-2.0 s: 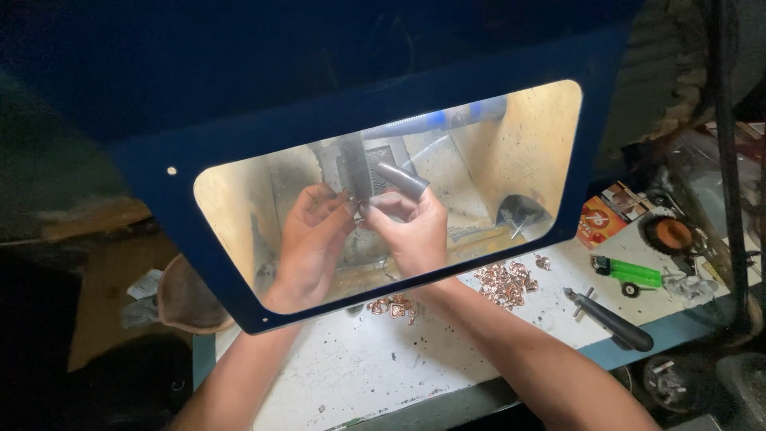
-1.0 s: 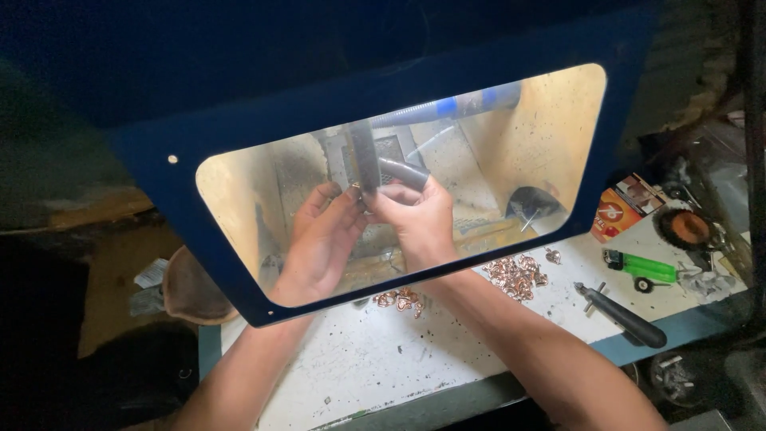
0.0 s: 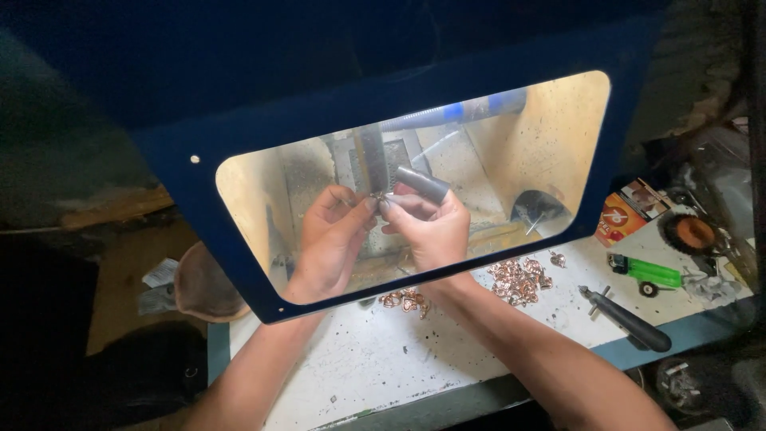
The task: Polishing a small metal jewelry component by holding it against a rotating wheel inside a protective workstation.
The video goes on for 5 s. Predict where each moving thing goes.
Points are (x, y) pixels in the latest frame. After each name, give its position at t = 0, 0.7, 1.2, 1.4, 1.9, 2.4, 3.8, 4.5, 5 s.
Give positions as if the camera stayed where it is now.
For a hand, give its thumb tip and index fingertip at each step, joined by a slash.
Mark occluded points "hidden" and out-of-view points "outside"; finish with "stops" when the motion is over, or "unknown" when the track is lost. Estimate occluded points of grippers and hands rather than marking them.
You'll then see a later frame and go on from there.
small copper pendant: (378, 198) (377, 205) (374, 201) (375, 201) (373, 206) (374, 203) (379, 205) (378, 208) (386, 217)
left hand: (378, 199)/(357, 202) (371, 209)/(351, 210) (372, 199)/(354, 204) (368, 198)/(351, 203) (368, 211)/(341, 203) (368, 211)/(339, 188) (370, 217)/(343, 191) (383, 222)/(350, 192) (367, 220)/(348, 195)
right hand: (379, 203)/(400, 174) (379, 216)/(397, 183) (381, 205)/(391, 194) (376, 202)/(386, 193) (374, 215)/(389, 187) (376, 205)/(398, 176) (383, 207)/(395, 172) (382, 209)/(387, 177) (389, 215)/(389, 190)

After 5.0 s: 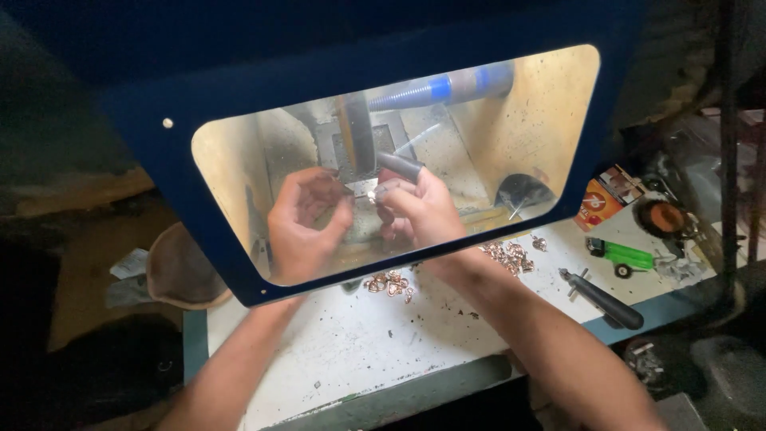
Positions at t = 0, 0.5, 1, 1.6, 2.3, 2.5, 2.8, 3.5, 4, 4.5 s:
small copper pendant: hidden hidden hidden hidden hidden hidden hidden (373, 207) (364, 195) (364, 185)
left hand: (353, 200)/(333, 173) (323, 193)/(331, 187) (313, 190)/(324, 182) (321, 191)/(331, 182) (336, 197)/(343, 189) (342, 199)/(349, 191) (350, 203)/(355, 193) (368, 212)/(370, 205) (354, 199)/(361, 191) (355, 189)/(360, 179)
right hand: (376, 194)/(375, 169) (414, 253)/(392, 239) (411, 283)/(384, 251) (399, 272)/(382, 257) (370, 271)/(376, 255) (381, 273)/(380, 258) (388, 265)/(383, 244) (372, 207)/(366, 187) (368, 195)/(369, 222) (364, 190)/(371, 213)

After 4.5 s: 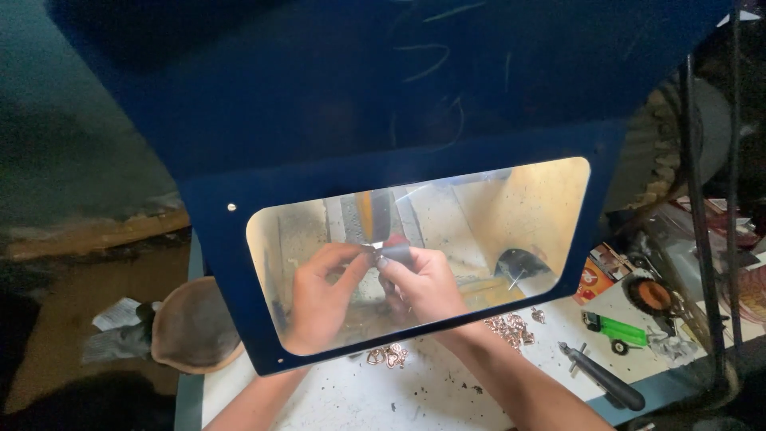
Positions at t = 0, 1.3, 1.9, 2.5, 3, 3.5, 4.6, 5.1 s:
small copper pendant: (376, 254) (374, 248) (372, 251) (372, 252) (368, 255) (373, 273) (375, 266) (371, 266)
left hand: (367, 257)/(372, 248) (368, 250)/(372, 241) (363, 251)/(367, 243) (370, 257)/(369, 250) (366, 259)/(362, 250) (369, 275)/(371, 265) (366, 267)/(365, 268) (367, 266)/(365, 265)
right hand: (375, 259)/(381, 281) (376, 246)/(389, 273) (370, 244)/(384, 269) (377, 252)/(386, 281) (374, 254)/(386, 280) (378, 274)/(382, 291) (370, 276)/(410, 288) (379, 273)/(390, 282)

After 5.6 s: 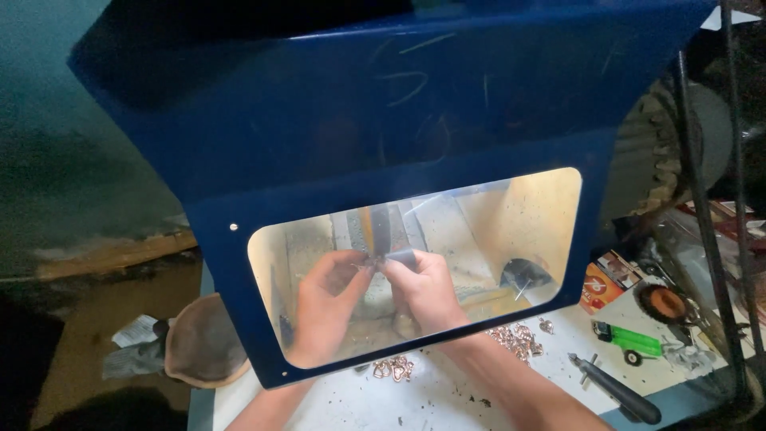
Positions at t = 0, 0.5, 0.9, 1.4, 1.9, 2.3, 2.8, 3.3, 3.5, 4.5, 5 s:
small copper pendant: (375, 263) (373, 262) (374, 263) (373, 262) (383, 291) (383, 287) (383, 286) (354, 264) stops
dark green polishing compound lump: (360, 368) (360, 368) (360, 368) (360, 368) (360, 368) (360, 368) (360, 368) (365, 370) (368, 350) (381, 266) (381, 324)
left hand: (369, 269)/(369, 258) (368, 263)/(365, 256) (369, 262)/(365, 256) (364, 262)/(362, 258) (384, 296)/(385, 279) (375, 290)/(378, 282) (378, 292)/(380, 288) (346, 275)/(344, 256) stops
right hand: (380, 261)/(395, 283) (371, 252)/(400, 281) (371, 250)/(403, 282) (371, 251)/(396, 279) (387, 289)/(376, 290) (387, 286)/(380, 289) (385, 285)/(383, 266) (365, 373)/(378, 338) (372, 365)/(372, 327) (375, 265)/(394, 231) (380, 331)/(378, 286)

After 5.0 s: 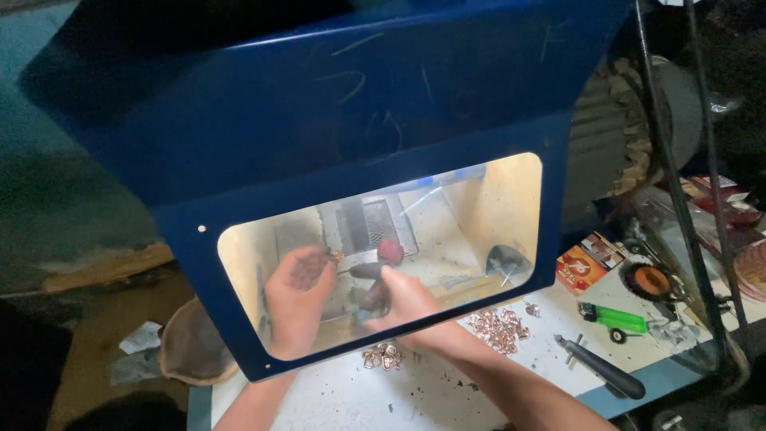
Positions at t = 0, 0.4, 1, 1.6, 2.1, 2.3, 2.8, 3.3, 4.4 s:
small copper pendant: (336, 256) (353, 262) (358, 257) (352, 258) (360, 255) (361, 255) (358, 255) (354, 254) (360, 256)
left hand: (332, 266)/(328, 251) (348, 274)/(346, 260) (353, 259)/(347, 246) (348, 261)/(341, 242) (353, 261)/(339, 238) (354, 259)/(338, 241) (352, 257)/(336, 244) (353, 257)/(333, 247) (355, 256)/(332, 234)
right hand: (363, 322)/(360, 279) (360, 275)/(374, 242) (348, 256)/(368, 231) (353, 258)/(374, 226) (362, 257)/(382, 226) (359, 254)/(379, 229) (356, 250)/(377, 230) (354, 253)/(375, 230) (362, 256)/(382, 226)

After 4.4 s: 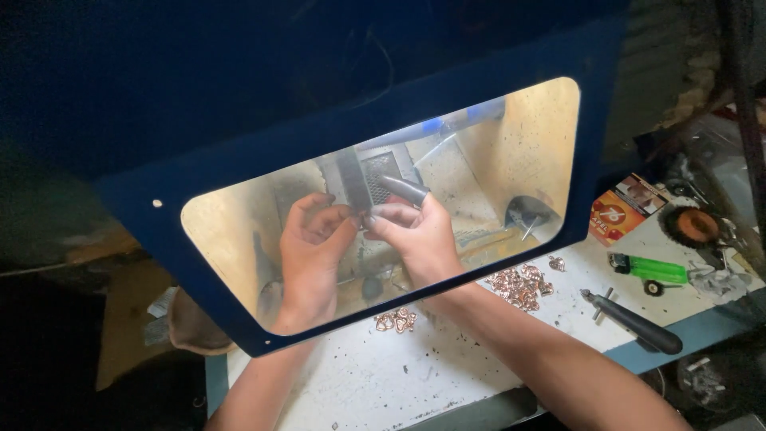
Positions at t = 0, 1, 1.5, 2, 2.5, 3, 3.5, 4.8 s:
left hand: (358, 221)/(331, 197) (351, 215)/(331, 198) (353, 229)/(331, 210) (354, 220)/(339, 204) (354, 223)/(342, 207) (355, 223)/(364, 221) (350, 219)/(363, 223) (359, 218)/(358, 215)
right hand: (365, 221)/(386, 185) (350, 214)/(380, 183) (356, 231)/(376, 202) (354, 221)/(377, 188) (354, 221)/(379, 179) (360, 222)/(384, 181) (352, 214)/(378, 185) (361, 212)/(372, 192)

